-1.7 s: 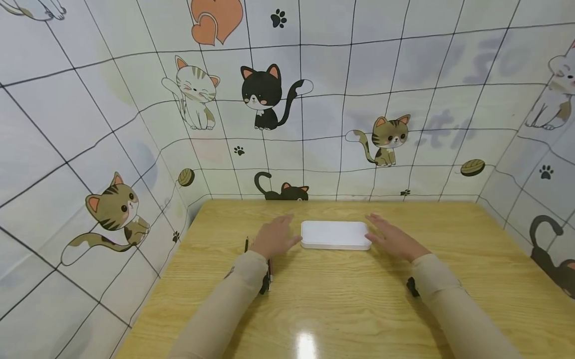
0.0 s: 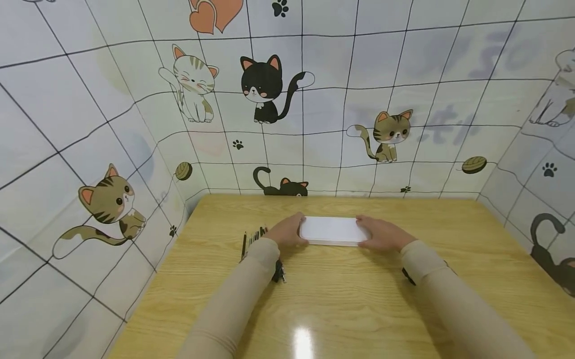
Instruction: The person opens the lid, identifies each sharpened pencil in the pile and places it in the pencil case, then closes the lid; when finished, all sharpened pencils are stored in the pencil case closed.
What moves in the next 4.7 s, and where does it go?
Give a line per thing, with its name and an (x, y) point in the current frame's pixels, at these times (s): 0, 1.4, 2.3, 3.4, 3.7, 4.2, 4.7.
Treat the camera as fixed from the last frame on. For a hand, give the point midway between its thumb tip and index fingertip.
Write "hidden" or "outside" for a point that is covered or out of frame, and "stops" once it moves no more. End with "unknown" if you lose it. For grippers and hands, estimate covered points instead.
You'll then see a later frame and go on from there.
right hand: (361, 231) (357, 232) (355, 230) (344, 233) stops

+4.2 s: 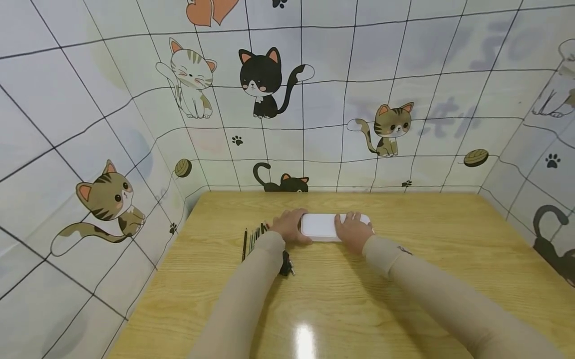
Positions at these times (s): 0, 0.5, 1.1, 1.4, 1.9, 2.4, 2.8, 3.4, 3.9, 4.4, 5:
white pencil case: (334, 227) (334, 227) (334, 226) (334, 227) (335, 227) (336, 226) (336, 226) (336, 223) (336, 220) stops
right hand: (346, 228) (347, 227) (350, 226) (354, 228) (358, 228) (360, 218) (362, 213) (365, 205) (366, 199) (361, 191) (362, 192)

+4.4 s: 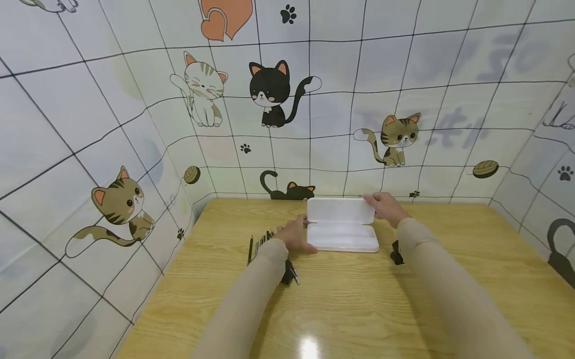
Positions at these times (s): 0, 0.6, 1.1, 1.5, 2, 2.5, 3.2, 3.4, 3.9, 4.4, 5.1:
left hand: (317, 232) (317, 232) (311, 205) (313, 206) (313, 205) (312, 205) (311, 220) (311, 229) stops
right hand: (368, 199) (369, 200) (368, 200) (368, 201) (371, 213) (371, 226) (370, 229) (370, 227) (373, 232) (337, 238) (301, 259)

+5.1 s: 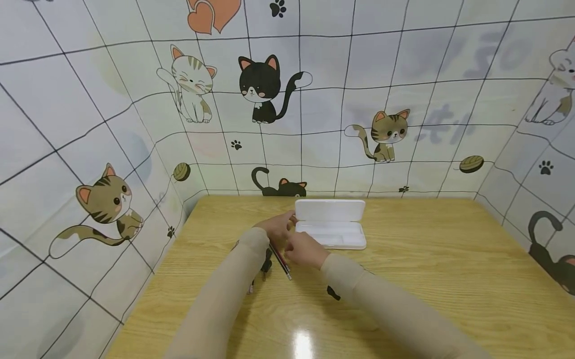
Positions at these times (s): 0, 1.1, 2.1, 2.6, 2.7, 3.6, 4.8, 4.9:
left hand: (300, 228) (304, 228) (292, 217) (281, 212) (281, 212) (285, 215) (291, 236) (289, 236)
right hand: (293, 255) (364, 232) (358, 227) stops

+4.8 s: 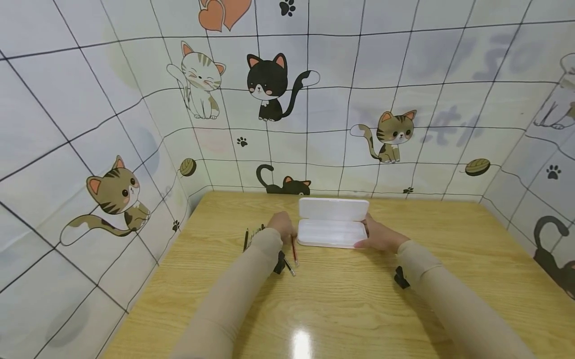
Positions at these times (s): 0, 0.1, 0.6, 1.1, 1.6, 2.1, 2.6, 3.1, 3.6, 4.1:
red pencil: (293, 244) (291, 247) (288, 246) (287, 243) (283, 237) (282, 224) (286, 214) (291, 206) (299, 202) (302, 204)
left hand: (294, 234) (292, 234) (293, 240) (292, 240) (291, 229) (289, 212) (291, 201) (295, 194) (303, 193) (309, 195)

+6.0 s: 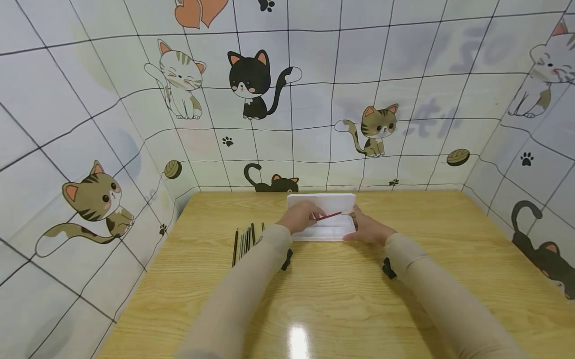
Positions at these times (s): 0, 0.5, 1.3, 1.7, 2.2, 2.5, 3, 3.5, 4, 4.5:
left hand: (324, 220) (317, 220) (270, 208) (258, 212) (252, 220) (248, 225) (248, 237) (251, 243) stops

